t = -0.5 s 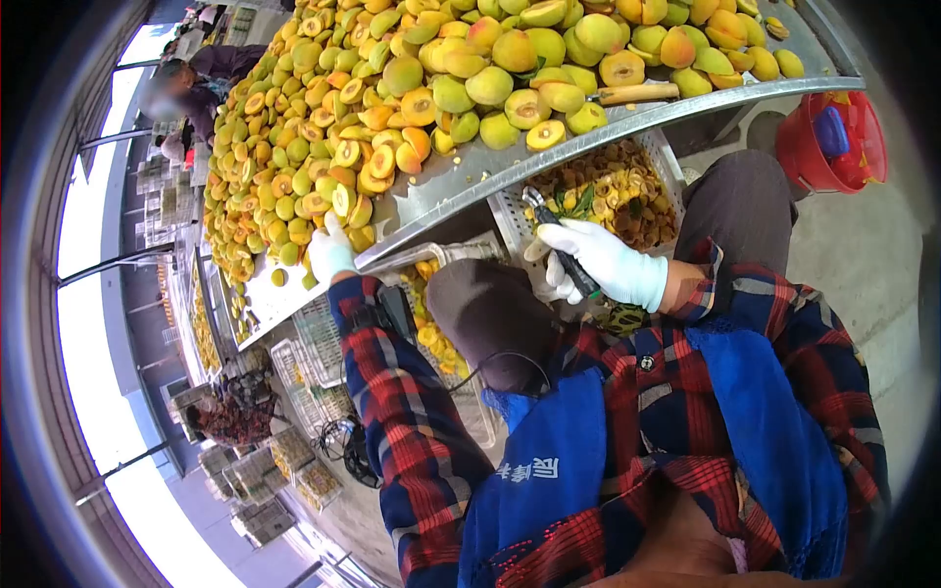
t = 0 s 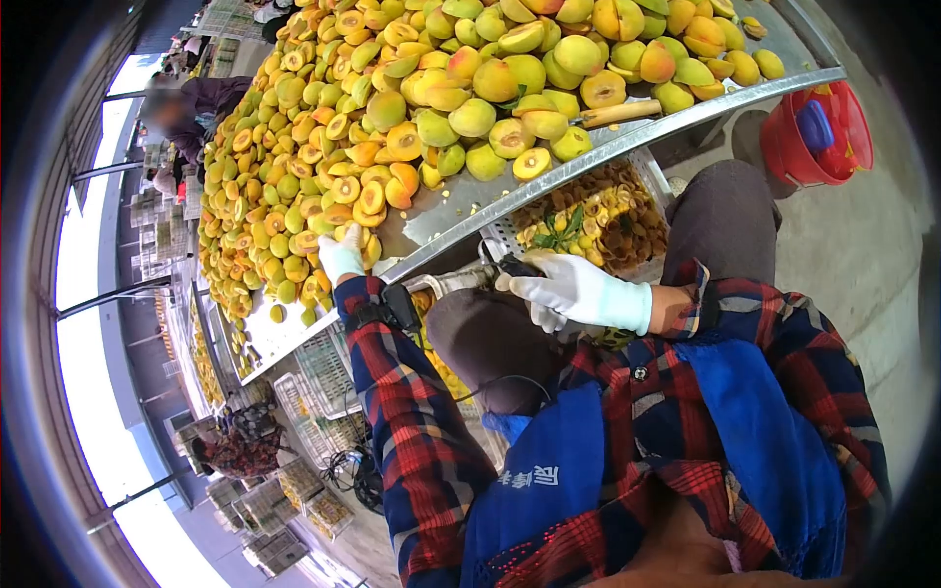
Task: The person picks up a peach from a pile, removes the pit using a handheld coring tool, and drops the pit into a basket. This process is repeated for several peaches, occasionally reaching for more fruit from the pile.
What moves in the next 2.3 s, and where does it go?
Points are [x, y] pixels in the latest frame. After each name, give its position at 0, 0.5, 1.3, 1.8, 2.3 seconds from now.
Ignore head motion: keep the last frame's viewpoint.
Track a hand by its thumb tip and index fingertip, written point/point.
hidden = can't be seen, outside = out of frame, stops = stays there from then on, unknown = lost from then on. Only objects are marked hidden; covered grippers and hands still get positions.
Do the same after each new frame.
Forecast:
black-handled coring tool: [515, 268] [523, 285] [514, 296] [519, 301] [517, 308]
yellow-green peach half: [344, 234] [395, 278] [480, 281] [485, 288] [488, 297]
left hand: [355, 224]/[340, 233] [412, 270]/[371, 254] [440, 281]/[452, 253] [437, 281]/[465, 260] [429, 285]/[478, 257]
right hand: [521, 285]/[510, 272] [523, 308]/[517, 295] [511, 315]/[533, 316] [519, 321]/[547, 343] [526, 316]/[547, 360]

